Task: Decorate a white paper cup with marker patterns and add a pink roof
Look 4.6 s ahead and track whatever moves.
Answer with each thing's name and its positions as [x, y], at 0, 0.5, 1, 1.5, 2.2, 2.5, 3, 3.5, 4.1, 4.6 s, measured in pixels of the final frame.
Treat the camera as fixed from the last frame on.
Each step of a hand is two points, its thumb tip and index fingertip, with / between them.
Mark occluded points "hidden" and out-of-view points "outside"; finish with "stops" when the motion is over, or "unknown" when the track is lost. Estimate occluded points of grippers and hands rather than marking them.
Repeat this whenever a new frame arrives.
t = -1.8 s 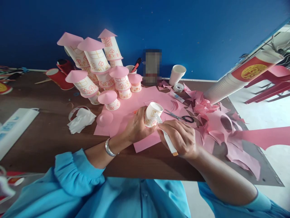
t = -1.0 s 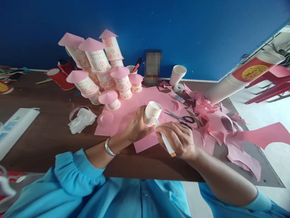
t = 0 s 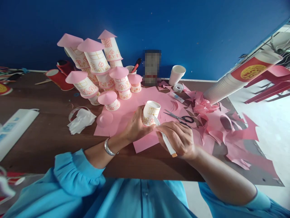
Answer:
white marker with orange end: [165, 139] [167, 136] [165, 138] [168, 136] [167, 138] [169, 136] [167, 138] [170, 136] stops
left hand: [153, 123]/[149, 109] [156, 125]/[149, 110] [156, 124]/[149, 108] [157, 126]/[150, 112] [158, 125]/[148, 110] [159, 127]/[152, 109] stops
right hand: [158, 129]/[157, 130] [161, 127]/[159, 127] [158, 129]/[156, 128] [161, 127]/[160, 128] [160, 128]/[159, 129] [162, 126]/[161, 126] [160, 129]/[159, 129] [162, 126]/[161, 126] stops

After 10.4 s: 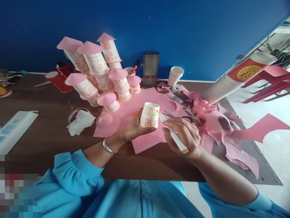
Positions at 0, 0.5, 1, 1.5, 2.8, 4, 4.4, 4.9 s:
white marker with orange end: [174, 135] [170, 137] [170, 139] [169, 137] [169, 137] [169, 135] [164, 137] [169, 137]
left hand: [158, 129]/[154, 109] [159, 129]/[155, 108] [158, 129]/[155, 109] [159, 129]/[155, 108] [159, 130]/[154, 109] [155, 125]/[149, 111] stops
right hand: [165, 126]/[163, 126] [162, 128]/[158, 126] [162, 130]/[160, 129] [161, 128]/[159, 128] [162, 129]/[158, 126] [161, 127]/[158, 127] [157, 130]/[155, 130] [161, 129]/[158, 127]

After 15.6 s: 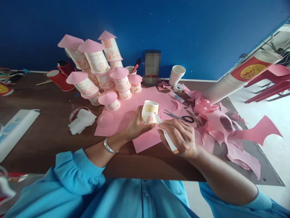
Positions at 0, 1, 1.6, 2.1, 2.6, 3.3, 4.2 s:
white marker with orange end: [167, 136] [166, 135] [166, 135] [168, 139] [168, 137] [167, 136] [179, 112]
left hand: [157, 124]/[149, 109] [160, 127]/[152, 112] [160, 126]/[151, 109] [159, 126]/[153, 111] stops
right hand: [160, 128]/[158, 128] [159, 127]/[158, 127] [159, 127]/[158, 128] [160, 130]/[159, 130] [161, 128]/[159, 127] [160, 128]/[157, 128] [169, 116]/[167, 109]

